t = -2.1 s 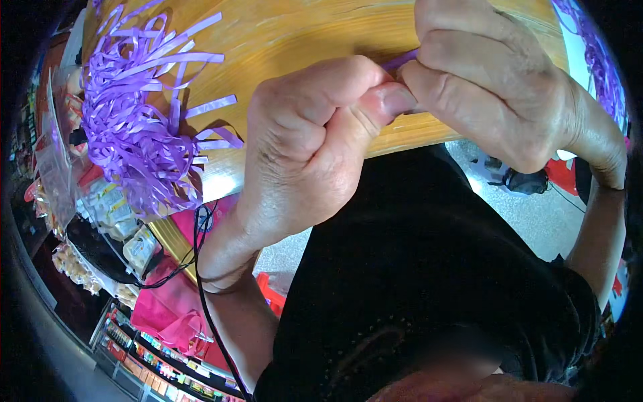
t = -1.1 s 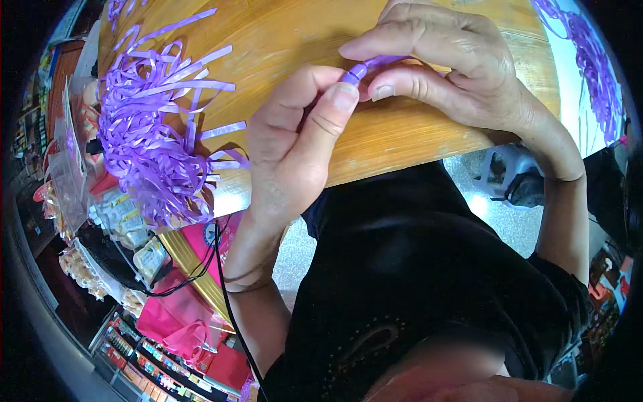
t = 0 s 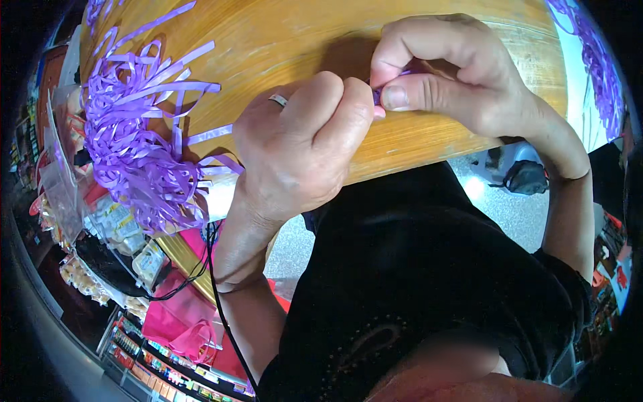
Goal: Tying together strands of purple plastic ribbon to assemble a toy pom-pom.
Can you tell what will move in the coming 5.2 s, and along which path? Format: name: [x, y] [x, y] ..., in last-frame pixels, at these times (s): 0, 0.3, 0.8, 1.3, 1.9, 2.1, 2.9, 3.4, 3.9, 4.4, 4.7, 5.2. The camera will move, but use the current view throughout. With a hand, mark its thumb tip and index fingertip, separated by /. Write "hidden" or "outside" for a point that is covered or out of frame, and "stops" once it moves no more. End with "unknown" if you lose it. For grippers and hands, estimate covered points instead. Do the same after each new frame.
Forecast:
purple ribbon strand with clasp: [379, 95] [375, 98] [384, 60] [361, 89] [367, 62] [371, 56] [368, 80] [375, 86] [391, 94] [360, 98] [315, 13] [241, 65]
left hand: [363, 109]/[354, 95] [360, 109]/[354, 97] [371, 88]/[353, 75] [364, 97]/[354, 87] [369, 85]/[354, 79] [359, 80]/[344, 75] [369, 93]/[355, 90] [296, 64]/[293, 46] [268, 45]/[301, 28] [97, 173]/[106, 163] [111, 182]/[117, 177] [110, 217]/[115, 208]
right hand: [387, 101]/[386, 96] [385, 88]/[377, 88] [395, 96]/[366, 49] [397, 96]/[391, 73] [413, 124]/[386, 87] [392, 88]/[368, 32] [391, 82]/[390, 72] [426, 63]/[412, 38] outside unknown

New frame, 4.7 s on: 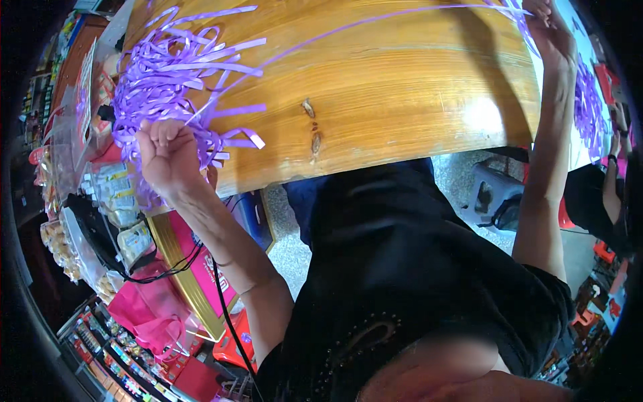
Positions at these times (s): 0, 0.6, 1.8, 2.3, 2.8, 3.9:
purple ribbon strand with clasp: [357, 24] [298, 47] [311, 74] [315, 79] [324, 80] [351, 73]
left hand: [136, 128]/[145, 124] [122, 158]/[131, 152] [254, 102]/[254, 84] [314, 109]/[304, 90] [328, 100]/[319, 82] [336, 94]/[331, 72]

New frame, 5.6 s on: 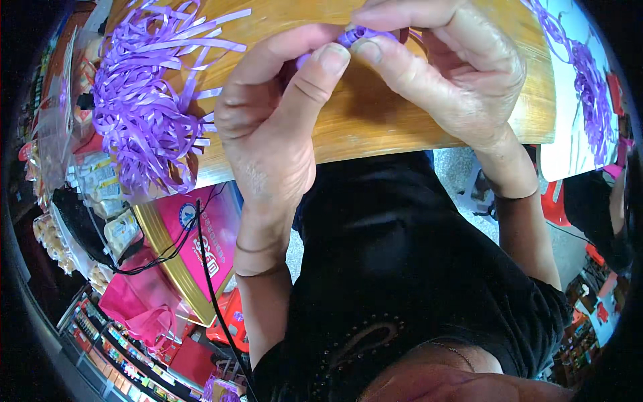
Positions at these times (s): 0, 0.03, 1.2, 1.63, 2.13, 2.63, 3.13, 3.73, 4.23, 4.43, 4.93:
purple ribbon strand with clasp: [356, 36] [356, 35] [336, 36] [338, 39] [350, 46] [358, 40] [368, 44] [364, 32] [364, 42] stops
left hand: [336, 59]/[322, 25] [337, 62]/[322, 28] [324, 64]/[315, 41] [326, 67]/[317, 45] [339, 69]/[331, 46] [340, 62]/[339, 40] [349, 64]/[346, 40] [354, 48]/[348, 19] [350, 57]/[342, 29] [353, 63]/[349, 35] [350, 59]/[346, 32]
right hand: [391, 48]/[380, 9] [389, 49]/[378, 10] [378, 54]/[365, 30] [373, 58]/[359, 34] [377, 61]/[367, 43] [378, 50]/[366, 22] [380, 57]/[372, 30] [378, 48]/[368, 18] [384, 59]/[365, 29] [393, 62]/[372, 33] [374, 66]/[363, 35]

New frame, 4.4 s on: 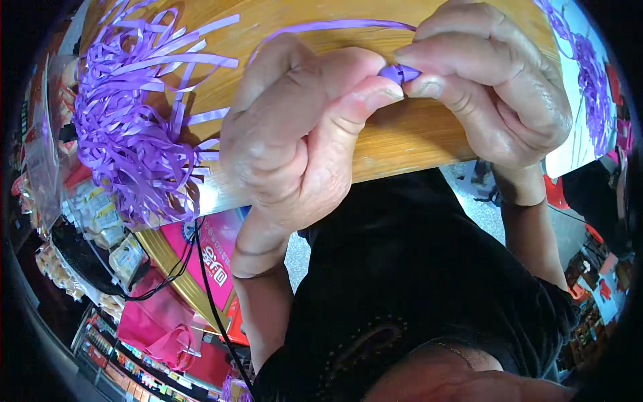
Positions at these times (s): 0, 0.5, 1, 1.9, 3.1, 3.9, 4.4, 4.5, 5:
purple ribbon strand with clasp: [399, 72] [407, 85] [398, 72] [383, 81] [230, 65] [363, 61] [396, 55] [400, 29] [468, 39]
left hand: [377, 94]/[375, 62] [373, 87]/[369, 56] [371, 91]/[364, 59] [364, 102]/[346, 67] [345, 117]/[369, 93] [338, 88]/[345, 53] [403, 88]/[403, 81] [389, 80]/[396, 76] [404, 60]/[413, 37]
right hand: [423, 94]/[407, 66] [398, 93]/[392, 63] [396, 89]/[386, 48] [398, 95]/[378, 51] [392, 110]/[406, 109] [412, 39]/outside [485, 108]/[462, 33] [527, 83]/[504, 47] unknown

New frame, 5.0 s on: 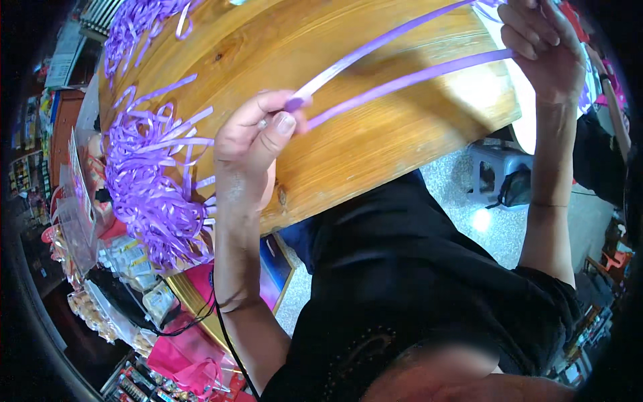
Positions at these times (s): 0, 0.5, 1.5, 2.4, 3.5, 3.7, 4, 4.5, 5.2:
purple ribbon strand with clasp: [392, 60] outside stops
purple ribbon strand: hidden hidden hidden [160, 114] [222, 69] [265, 72] [269, 77] [270, 78] [265, 69]
left hand: [292, 119]/[299, 98] [311, 105]/[317, 91] [372, 133]/[374, 121] [375, 137]/[374, 120] [174, 91]/[158, 94] [242, 65]/[228, 49] [270, 79]/[272, 74] [268, 86]/[269, 80] [260, 79]/[252, 73]

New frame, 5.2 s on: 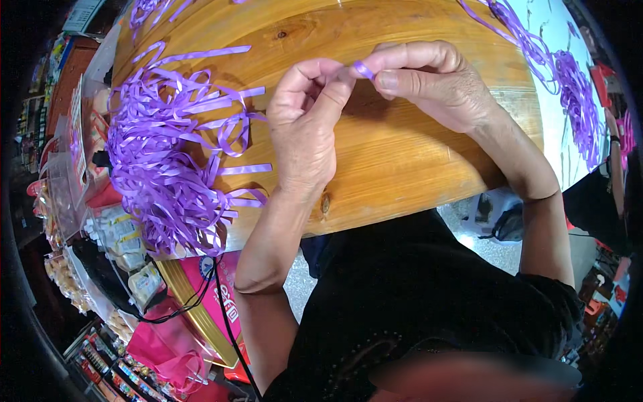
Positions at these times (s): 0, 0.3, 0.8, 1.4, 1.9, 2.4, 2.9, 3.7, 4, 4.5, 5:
purple ribbon strand: [362, 69] [352, 66] [355, 73] [364, 85] [367, 84] [365, 85] [368, 81] [363, 82] [376, 84] [366, 86] [328, 114]
left hand: [349, 77]/[341, 67] [355, 83]/[349, 71] [361, 85]/[356, 77] [364, 92]/[363, 83] [371, 91]/[367, 81] [371, 93]/[366, 85] [363, 94]/[363, 78] [361, 97]/[359, 81] [372, 101]/[367, 81] [360, 98]/[354, 82] [363, 103]/[360, 96]
right hand: [385, 87]/[362, 70] [379, 87]/[355, 70] [376, 90]/[361, 66] [387, 83]/[370, 74] [392, 92]/[374, 69] [394, 85]/[390, 81] [389, 77]/[377, 80] [394, 89]/[385, 76] [402, 90]/[398, 88] [399, 80]/[385, 57] [387, 94]/[380, 78]

